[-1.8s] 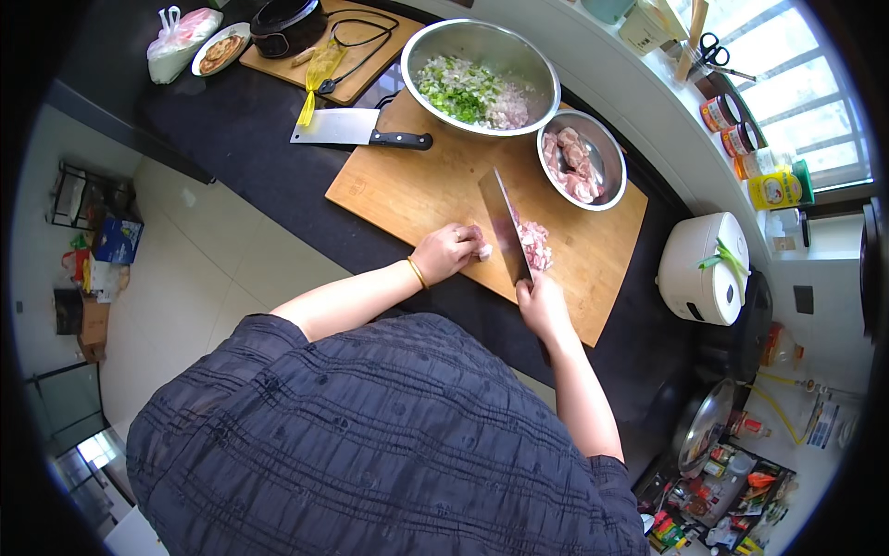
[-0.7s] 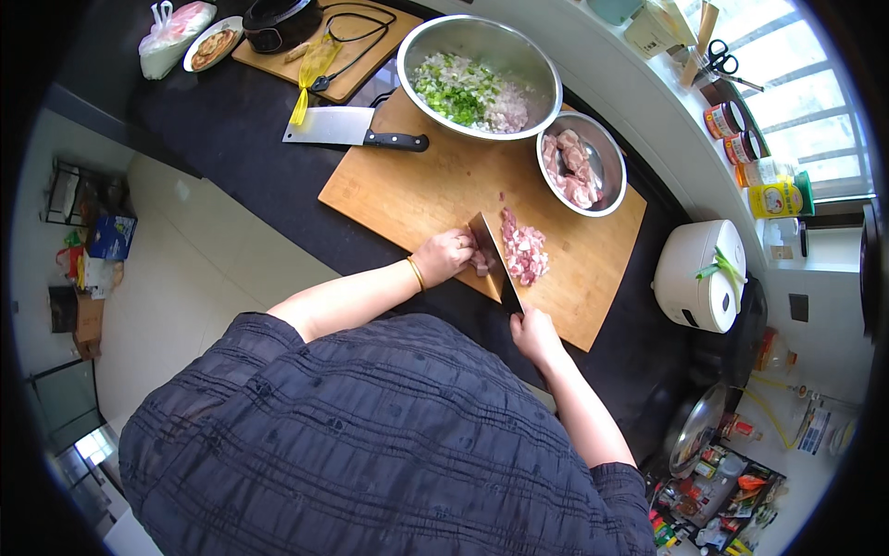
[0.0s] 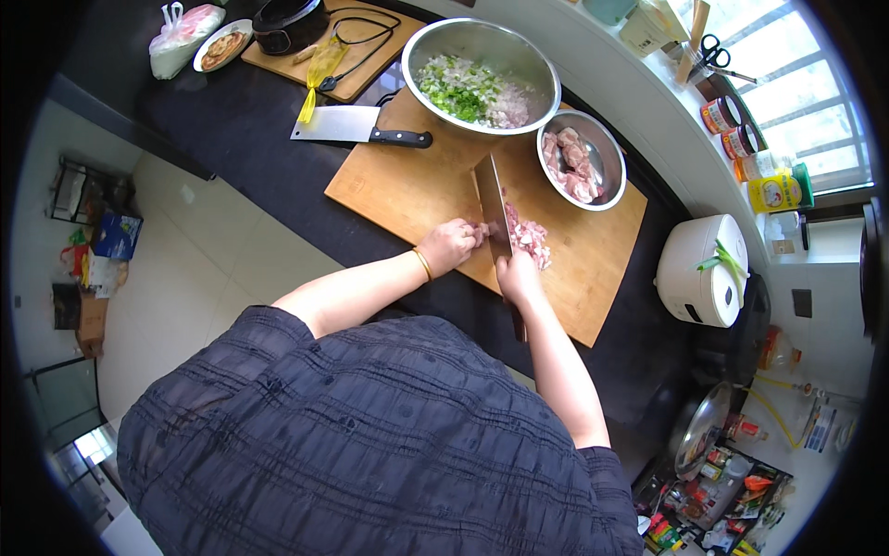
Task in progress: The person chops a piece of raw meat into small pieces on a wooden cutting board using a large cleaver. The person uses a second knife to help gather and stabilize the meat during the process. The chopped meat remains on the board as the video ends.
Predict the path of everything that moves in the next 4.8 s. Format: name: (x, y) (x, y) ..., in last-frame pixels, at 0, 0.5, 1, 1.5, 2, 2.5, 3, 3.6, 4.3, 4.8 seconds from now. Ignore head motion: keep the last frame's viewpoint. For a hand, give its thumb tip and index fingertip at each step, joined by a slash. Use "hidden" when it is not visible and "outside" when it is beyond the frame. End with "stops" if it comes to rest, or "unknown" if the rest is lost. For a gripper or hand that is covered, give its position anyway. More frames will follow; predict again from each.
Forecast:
large cleaver with brown handle: (497, 220) (532, 233) (505, 254) (494, 230) (519, 233) (497, 253) (488, 236) (497, 258) (496, 252) (492, 248)
right hand: (501, 261)/(504, 266) (530, 274)/(531, 270) (517, 295)/(520, 294) (505, 270)/(509, 264) (518, 272)/(519, 272) (516, 294)/(520, 296) (513, 274)/(516, 272) (514, 294)/(515, 290) (516, 293)/(519, 293) (512, 289)/(514, 288)

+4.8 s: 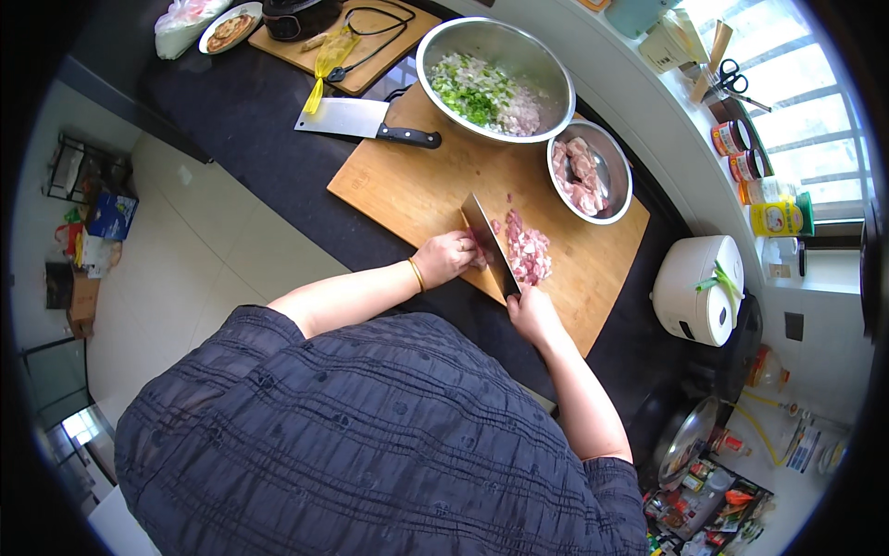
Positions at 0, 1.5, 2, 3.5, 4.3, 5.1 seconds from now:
large cleaver with brown handle: (495, 254) (501, 260) (493, 259) (518, 244) (486, 258) (486, 266)

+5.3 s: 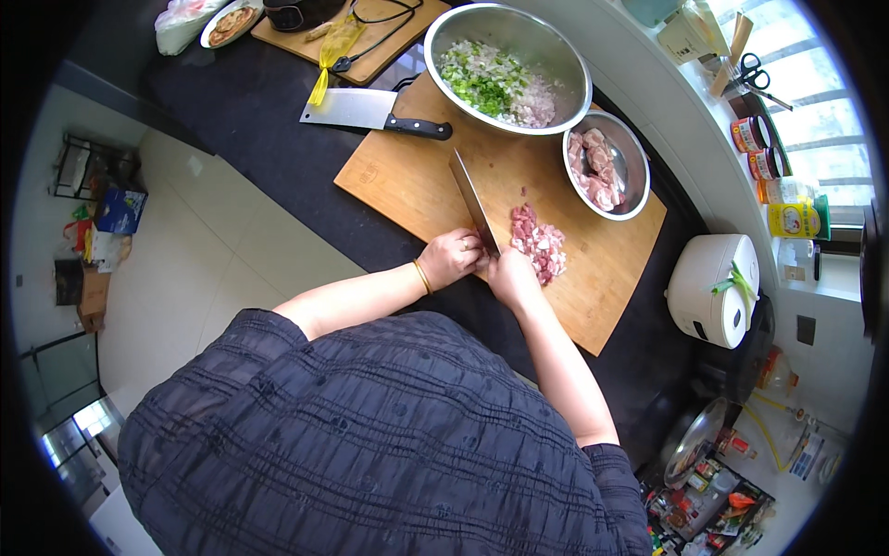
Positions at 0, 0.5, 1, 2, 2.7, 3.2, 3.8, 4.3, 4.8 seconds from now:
large cleaver with brown handle: (479, 214) (502, 225) (520, 243) (506, 257) (510, 268) (525, 222) (507, 258) (500, 249) (481, 214)
right hand: (493, 260)/(497, 259) (510, 267)/(515, 271) (524, 289)/(526, 289) (523, 300)/(526, 301) (525, 309)/(524, 303) (531, 263)/(535, 267) (523, 305)/(526, 305) (520, 292)/(522, 291) (493, 259)/(498, 259)

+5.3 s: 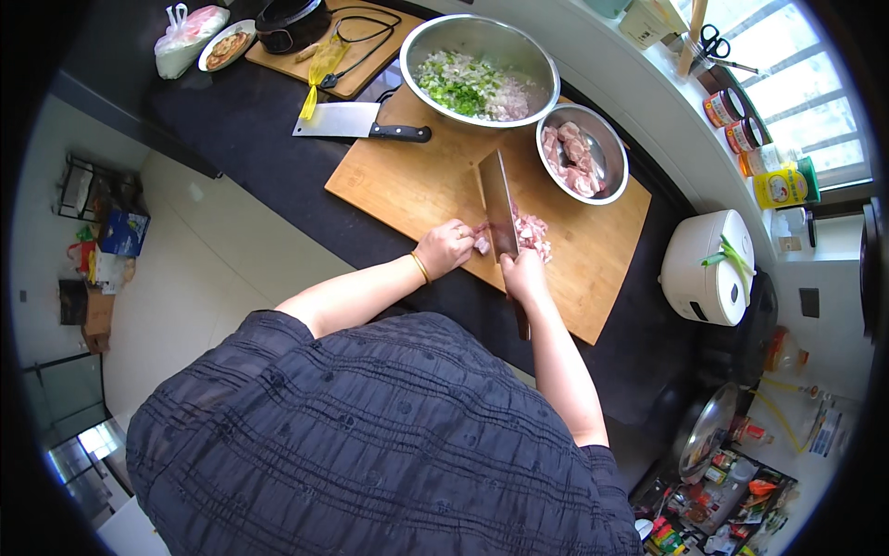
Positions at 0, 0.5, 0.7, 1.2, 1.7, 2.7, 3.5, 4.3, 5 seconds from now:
large cleaver with brown handle: (500, 217) (500, 248) (495, 245) (515, 214) (499, 251) (469, 207) (506, 248) (507, 251) (498, 243)
left hand: (468, 250)/(474, 242) (475, 251)/(478, 243) (477, 253)/(477, 246) (476, 250)/(479, 242) (475, 254)/(475, 248) (471, 248)/(471, 242) (484, 253)/(484, 247) stops
right hand: (506, 255)/(509, 265) (516, 288)/(520, 293) (510, 284)/(513, 288) (511, 251)/(513, 260) (515, 296)/(520, 301) (485, 248)/(491, 248) (523, 291)/(528, 297) (520, 296)/(525, 300) (512, 286)/(517, 291)

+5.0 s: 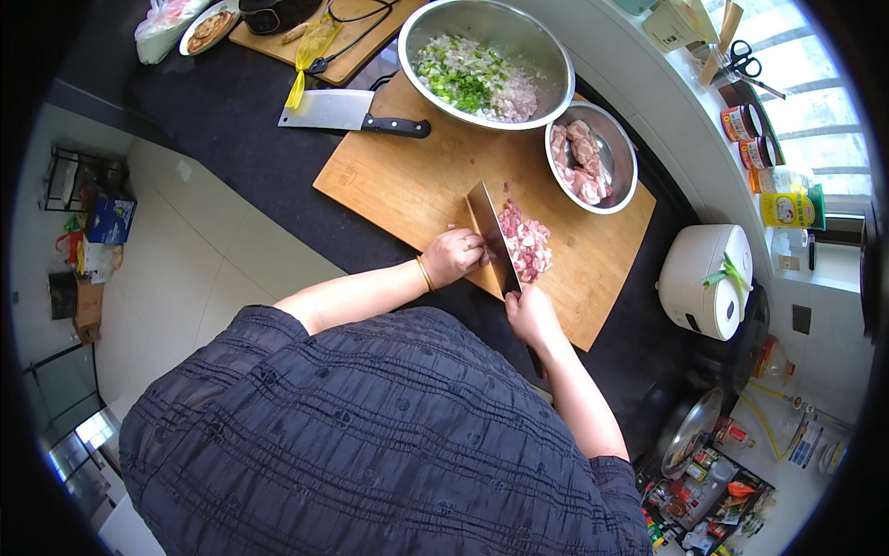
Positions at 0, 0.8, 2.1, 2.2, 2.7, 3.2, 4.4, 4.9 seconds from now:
large cleaver with brown handle: (497, 247) (497, 248) (512, 241) (517, 244) (504, 249) (515, 248) (512, 225) (491, 252)
piece of raw meat: (485, 253) (481, 236) (482, 227) (478, 229) (483, 230) (474, 243) stops
left hand: (483, 258)/(479, 255) (480, 239)/(477, 232) (468, 233)/(475, 223) (467, 235)/(471, 225) (477, 233)/(477, 230) (471, 244)/(472, 236) (471, 246)/(470, 236) (477, 257)/(474, 250)
right hand: (510, 294)/(514, 298) (507, 294)/(512, 298) (514, 290)/(516, 297) (519, 294)/(522, 299) (503, 295)/(503, 305) (518, 295)/(519, 306) (514, 272)/(516, 278) (502, 296)/(506, 299)

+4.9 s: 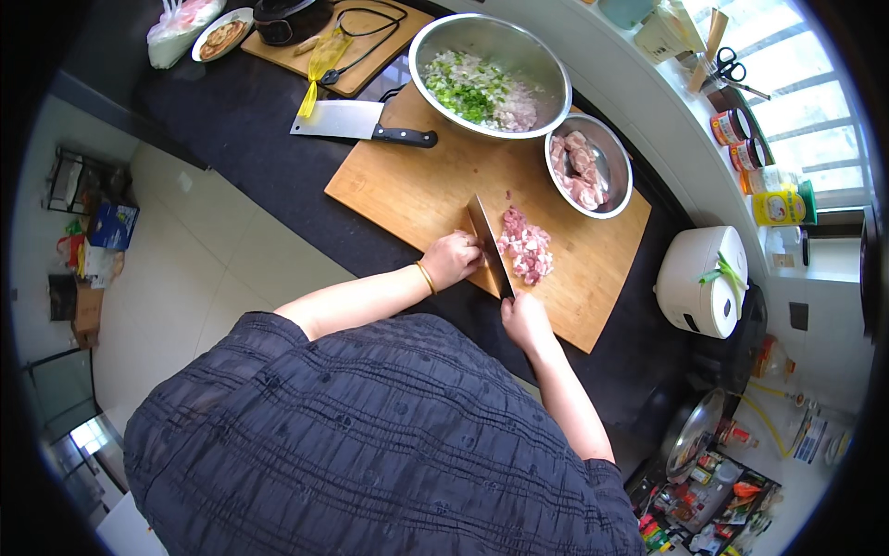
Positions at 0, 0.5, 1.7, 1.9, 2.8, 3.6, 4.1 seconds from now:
large cleaver with brown handle: (495, 257) (481, 213) (498, 254) (500, 257) (497, 266) (483, 240) (492, 257)
left hand: (481, 262)/(478, 255) (479, 262)/(477, 254) (471, 250)/(468, 247) (475, 263)/(475, 258) (478, 259)/(477, 254) (466, 240)/(464, 235) (507, 208)/(502, 205)
right hand: (506, 299)/(509, 303) (489, 249)/(494, 253) (504, 306)/(506, 311) (505, 307)/(507, 312) (510, 313)/(513, 318) (499, 285)/(501, 286) (503, 287)/(502, 288)

